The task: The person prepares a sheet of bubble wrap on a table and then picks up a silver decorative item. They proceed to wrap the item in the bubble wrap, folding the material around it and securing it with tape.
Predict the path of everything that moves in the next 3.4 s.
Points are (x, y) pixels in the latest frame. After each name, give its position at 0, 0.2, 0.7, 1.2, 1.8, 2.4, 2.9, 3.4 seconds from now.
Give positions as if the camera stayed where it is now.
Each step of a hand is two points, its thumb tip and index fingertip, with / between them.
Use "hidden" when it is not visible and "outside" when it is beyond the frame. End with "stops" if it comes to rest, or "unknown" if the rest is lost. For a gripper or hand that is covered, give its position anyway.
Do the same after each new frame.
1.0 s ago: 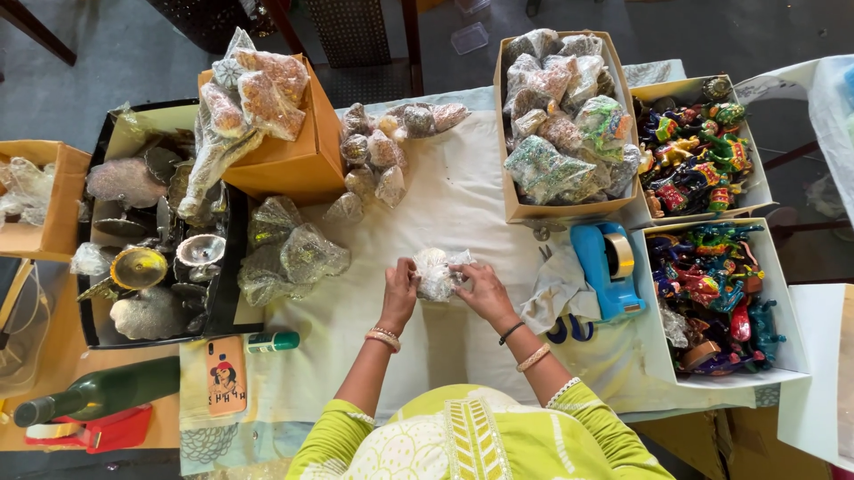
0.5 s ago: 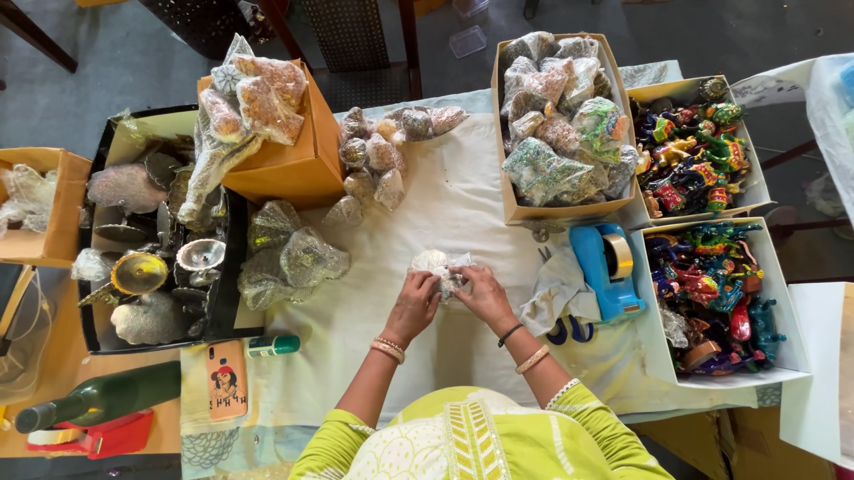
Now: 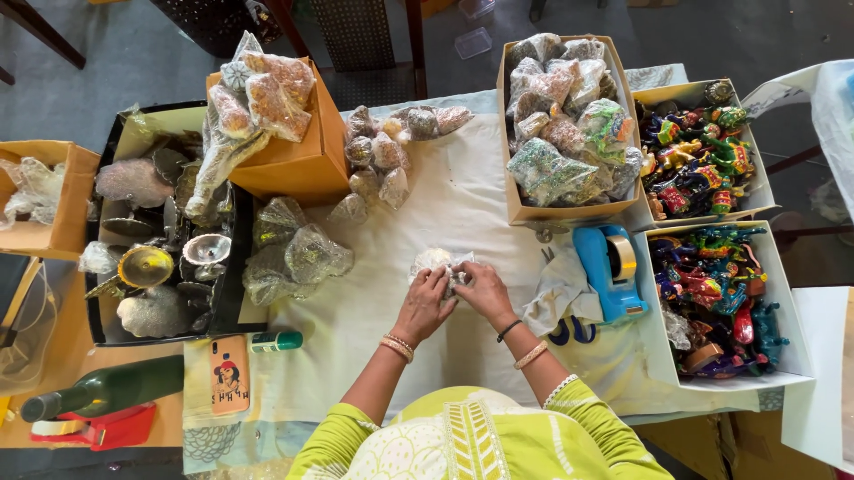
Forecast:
strip of clear tape: hidden hidden hidden hidden (626, 294) (634, 313) (616, 341) (483, 289)
right hand: (455, 288)/(455, 270) (456, 288)/(455, 271) (479, 274)/(474, 261) (635, 291)/(643, 285) (629, 299)/(636, 300) (638, 307)/(651, 307) (616, 341)/(618, 342) (481, 292)/(482, 294)

